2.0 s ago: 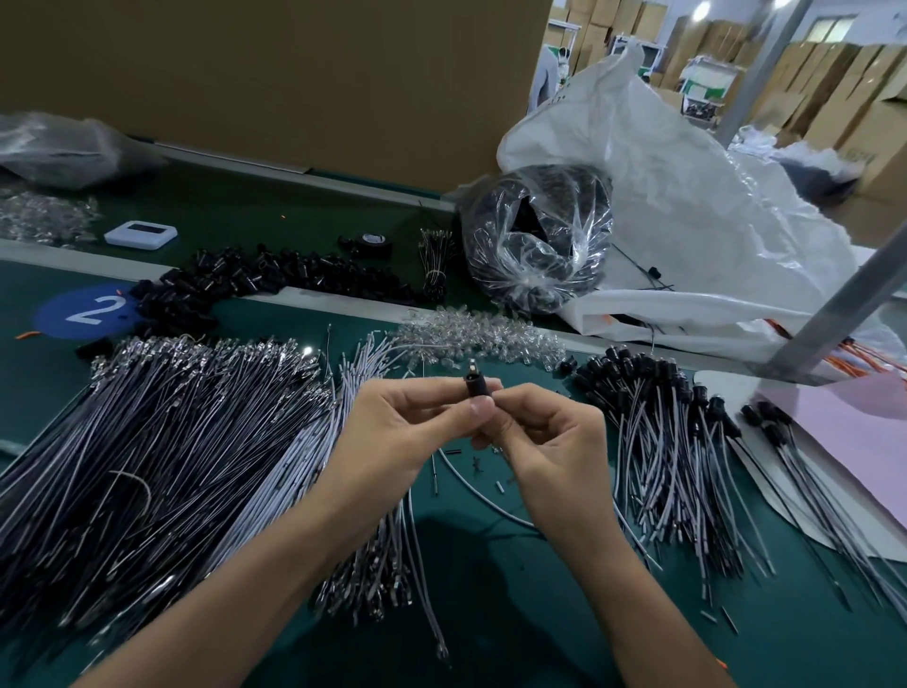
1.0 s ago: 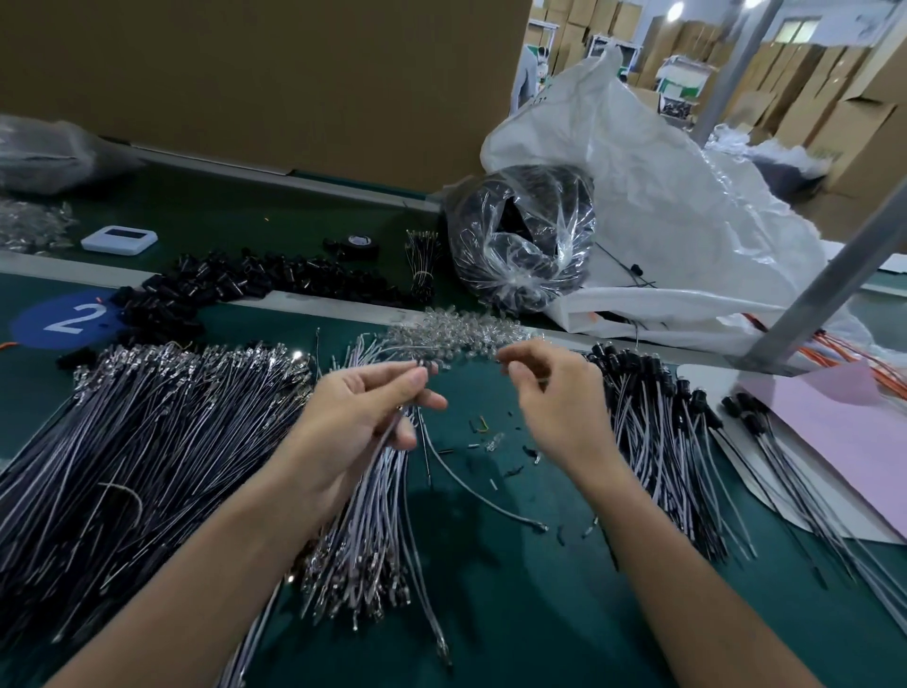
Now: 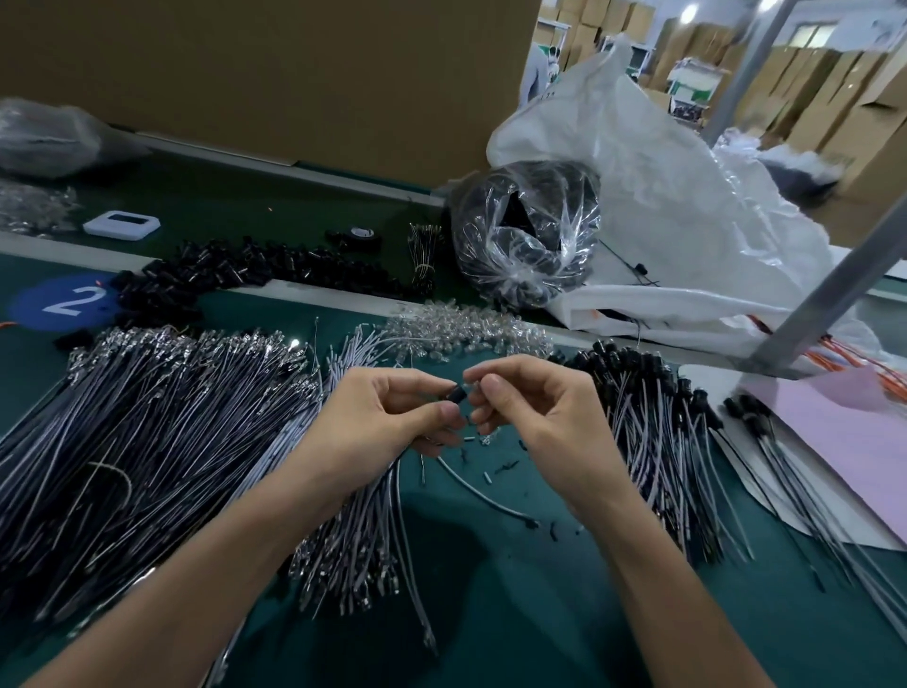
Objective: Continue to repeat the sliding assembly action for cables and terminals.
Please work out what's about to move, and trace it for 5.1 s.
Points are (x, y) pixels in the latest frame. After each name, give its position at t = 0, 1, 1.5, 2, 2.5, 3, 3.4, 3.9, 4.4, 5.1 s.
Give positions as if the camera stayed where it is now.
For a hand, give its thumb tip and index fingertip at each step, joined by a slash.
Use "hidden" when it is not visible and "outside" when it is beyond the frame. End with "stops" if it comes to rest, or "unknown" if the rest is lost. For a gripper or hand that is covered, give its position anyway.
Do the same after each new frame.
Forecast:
black socket with two wires: (455, 394) (474, 419) (478, 413) (480, 415) (478, 415) (479, 412) (478, 400) (476, 405) (478, 407) (479, 423)
small clear plastic insert: (469, 387) (488, 414) (494, 407) (495, 410) (491, 411) (493, 407) (493, 396) (489, 401) hidden hidden
left hand: (456, 415)/(461, 394) (468, 435)/(472, 422) (478, 430)/(477, 416) (473, 434)/(476, 421) (477, 432)/(476, 419) (480, 431)/(475, 418) (473, 415)/(470, 406) (473, 419)/(471, 408) (477, 428)/(479, 409) (477, 438)/(483, 423)
right hand: (483, 383)/(465, 379) (489, 402)/(487, 410) (494, 393)/(492, 403) (494, 402)/(494, 406) (493, 397)/(492, 409) (493, 392)/(490, 409) (494, 394)/(492, 394) (492, 407)/(480, 395) (494, 409)/(495, 405) (487, 429)/(487, 420)

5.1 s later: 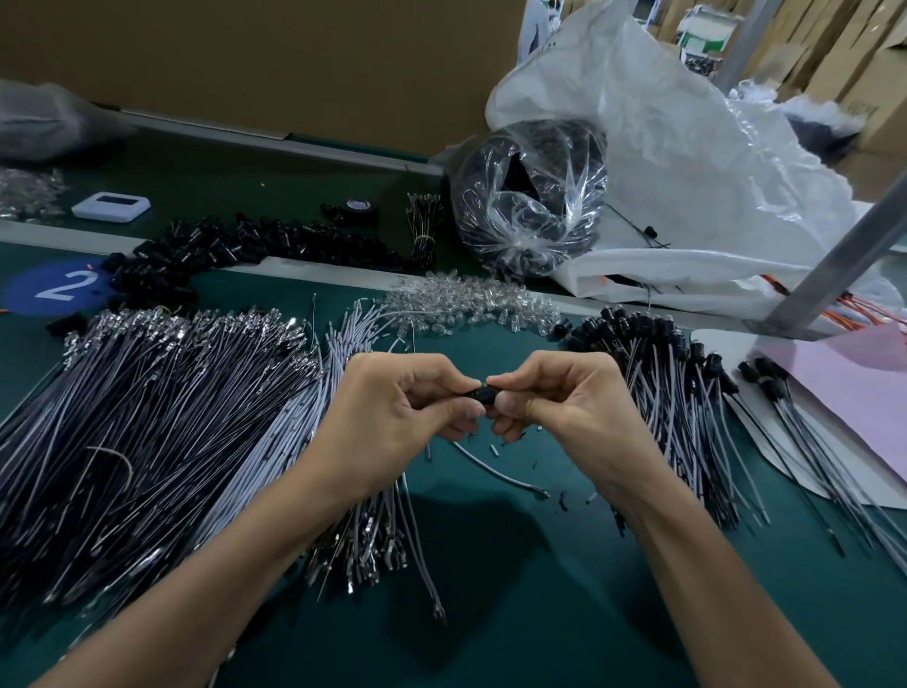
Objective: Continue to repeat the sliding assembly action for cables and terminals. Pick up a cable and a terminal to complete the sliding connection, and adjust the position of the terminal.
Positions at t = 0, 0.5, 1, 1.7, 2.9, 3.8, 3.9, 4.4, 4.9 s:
black socket with two wires: (483, 396) (532, 369) (804, 298) hidden hidden hidden hidden hidden hidden
grey wire with metal terminal: (480, 464) (480, 464) (480, 464) (438, 429) (480, 326) (669, 278) (700, 283) (587, 321) (485, 344)
black wire with metal terminal: hidden hidden hidden hidden hidden (643, 286) (686, 285) (574, 333) (482, 350)
left hand: (481, 411)/(487, 395) (499, 375)/(512, 361) (232, 235)/(312, 257) (279, 251)/(333, 275) (442, 322)/(453, 310) (356, 324)/(372, 298) (302, 352)/(319, 337) (428, 359)/(448, 357) (253, 267)/(275, 226)
right hand: (492, 401)/(492, 392) (549, 352)/(543, 349) (820, 261)/(793, 262) (439, 434)/(462, 428) (502, 341)/(494, 341) (628, 299)/(632, 289) (663, 294)/(667, 286) (589, 306)/(576, 298) (484, 358)/(481, 367)

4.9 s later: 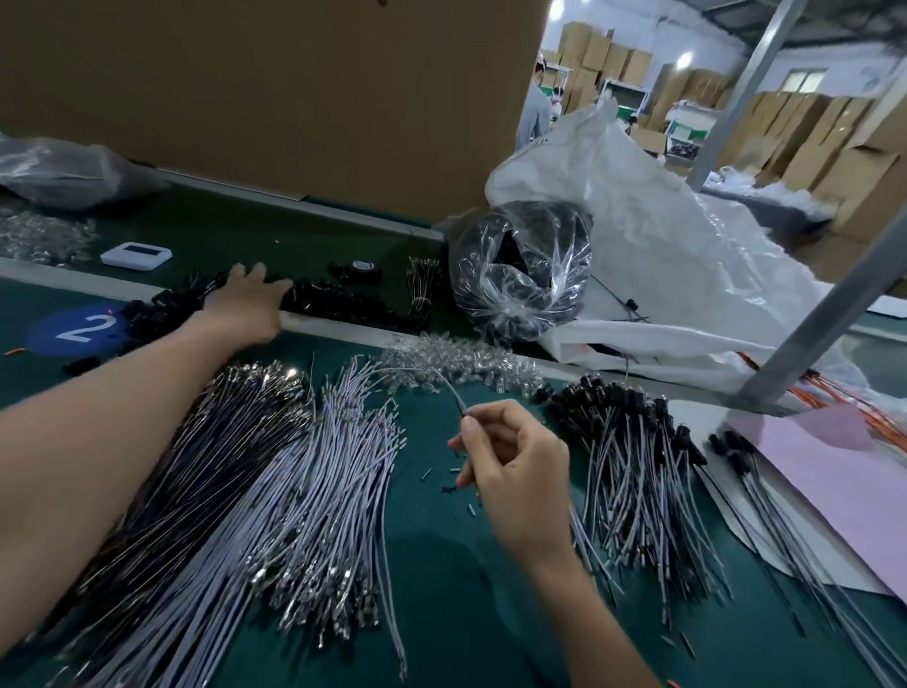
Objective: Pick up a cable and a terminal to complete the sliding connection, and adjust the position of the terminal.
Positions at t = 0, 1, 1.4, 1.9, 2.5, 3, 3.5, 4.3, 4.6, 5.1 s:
black cylindrical socket: hidden (272, 322) (319, 338) (413, 369) (412, 386) (411, 382) (435, 411) (397, 373) (395, 371) (408, 378)
left hand: (261, 319)/(285, 282) (254, 329)/(267, 320) (300, 312)/(315, 313) (401, 368)/(416, 358) (403, 384)/(415, 374) (402, 381)/(415, 370) (429, 413)/(430, 392) (378, 374)/(386, 358) (379, 371)/(381, 354) (394, 380)/(395, 359)
right hand: (466, 419)/(461, 427) (481, 412)/(476, 421) (480, 413)/(474, 417) (483, 407)/(480, 415) (477, 415)/(475, 424) (479, 417)/(477, 426) (465, 419)/(463, 428) (472, 413)/(471, 419) (469, 423)/(466, 430) (472, 417)/(469, 426)

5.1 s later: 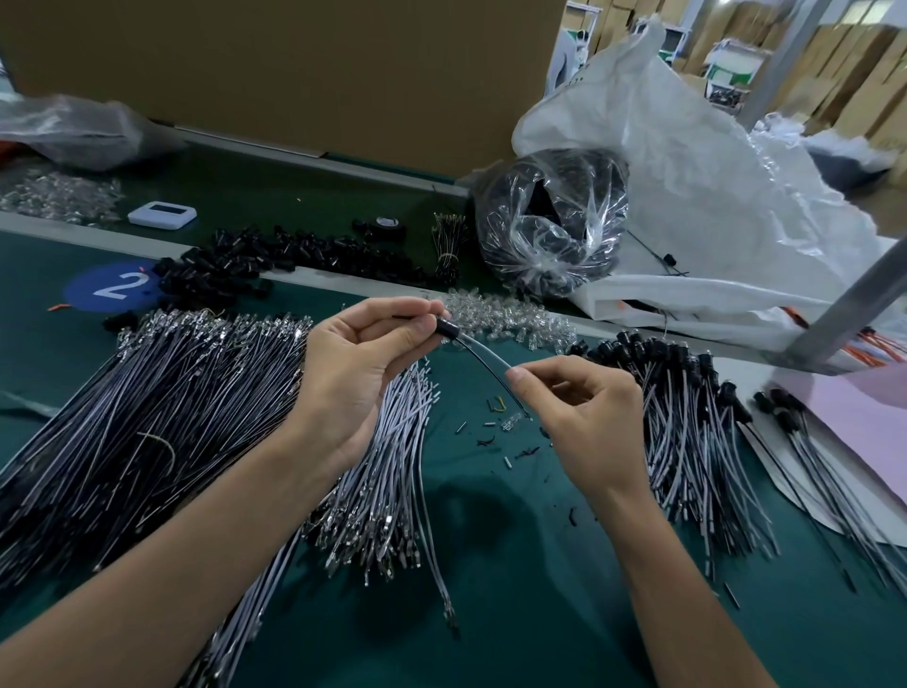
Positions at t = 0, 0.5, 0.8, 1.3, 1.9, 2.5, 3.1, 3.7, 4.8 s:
grey wire with metal terminal: (506, 365) (511, 362) (503, 360) (500, 366) (502, 363) (480, 362) (469, 315) (524, 407) (501, 431)
black wire with metal terminal: (500, 380) (501, 381) (501, 379) (499, 381) (506, 372) (520, 422) (469, 322) (532, 437) (505, 445)
black cylindrical socket: (445, 328) (446, 328) (446, 326) (459, 336) (474, 351) (493, 374) (535, 338) hidden (482, 358)
left hand: (430, 330)/(431, 307) (429, 326)/(429, 303) (429, 326)/(438, 312) (442, 331)/(450, 320) (461, 344)/(469, 331) (481, 370)/(488, 358) (400, 301)/(404, 294) (526, 366)/(529, 344) (488, 338)/(481, 328)
right hand: (510, 370)/(507, 378) (517, 366)/(505, 380) (508, 372)/(506, 372) (503, 373)/(495, 383) (504, 370)/(508, 368) (489, 384)/(498, 365) (538, 351)/(543, 341) (493, 373)/(515, 330) (476, 381)/(470, 383)

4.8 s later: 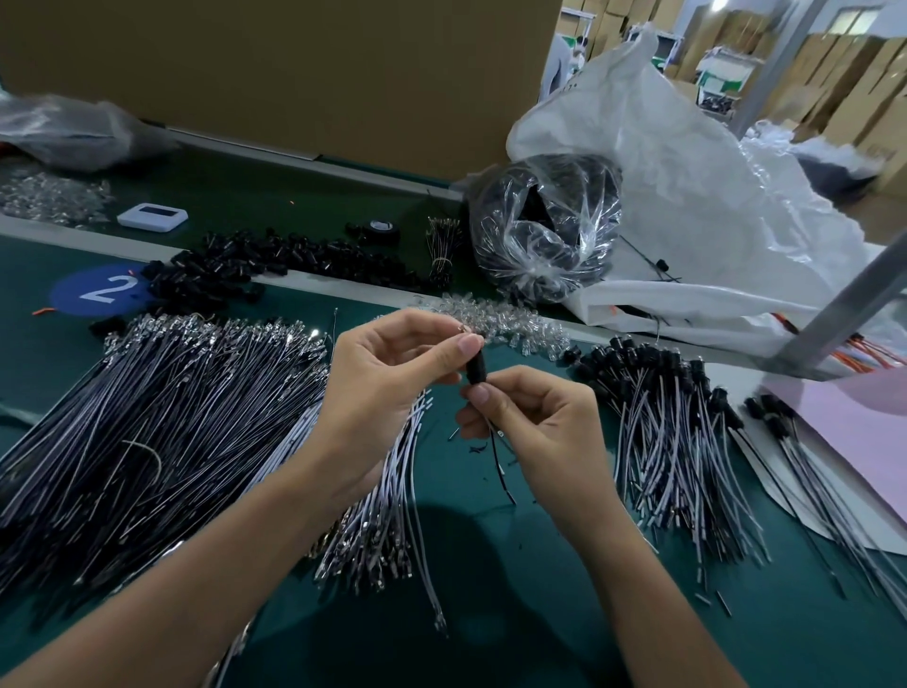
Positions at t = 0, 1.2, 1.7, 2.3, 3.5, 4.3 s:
grey wire with metal terminal: (493, 440) (501, 447) (494, 453) (491, 459) (506, 455) (416, 411)
black wire with metal terminal: (497, 454) (505, 460) (503, 470) (497, 475) (510, 469) (422, 390)
black cylindrical socket: (475, 366) (478, 373) (468, 377) (471, 389) (490, 354) (433, 304)
left hand: (480, 347)/(474, 336) (479, 360)/(479, 342) (474, 356)/(469, 357) (483, 370)/(474, 373) (498, 381)/(510, 348) (440, 328)/(459, 319)
right hand: (468, 389)/(463, 391) (473, 390)/(473, 384) (463, 397)/(461, 388) (464, 400)/(458, 376) (481, 378)/(474, 390) (527, 332)/(494, 355)

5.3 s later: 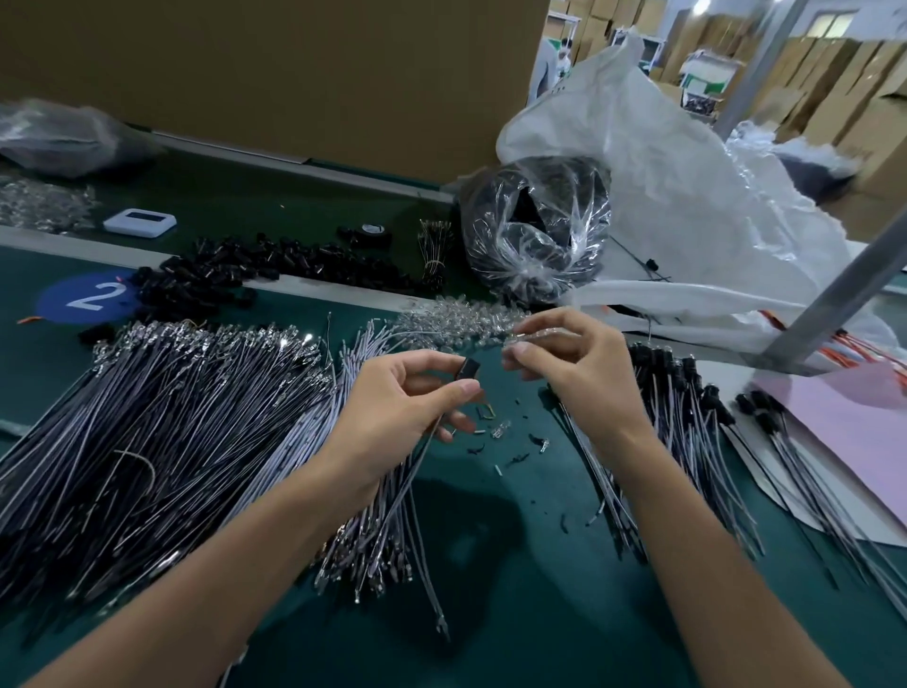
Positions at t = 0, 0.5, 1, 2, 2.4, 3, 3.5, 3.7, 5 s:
grey wire with metal terminal: (418, 457) hidden hidden hidden (455, 444) hidden hidden hidden hidden
black cylindrical socket: (468, 370) (483, 378) (491, 381) (499, 403) (529, 385) hidden hidden hidden hidden
small clear plastic insert: (513, 342) (502, 366) (510, 373) (512, 398) hidden hidden hidden hidden hidden
grey wire with metal terminal: hidden hidden hidden hidden hidden hidden (417, 356) (468, 380) (558, 394)
left hand: (476, 387)/(476, 371) (490, 395)/(493, 374) (490, 399)/(490, 386) (500, 418)/(508, 403) (507, 383)/(523, 356) (271, 253)/(337, 284) (419, 339)/(428, 337) (468, 370)/(465, 392) (281, 419)/(276, 424)
right hand: (513, 349)/(515, 334) (497, 371)/(501, 355) (505, 379)/(509, 368) (510, 403)/(504, 384) (543, 372)/(536, 364) (688, 315)/(683, 291) (434, 406)/(433, 404) (469, 388)/(477, 379) (558, 349)/(550, 344)

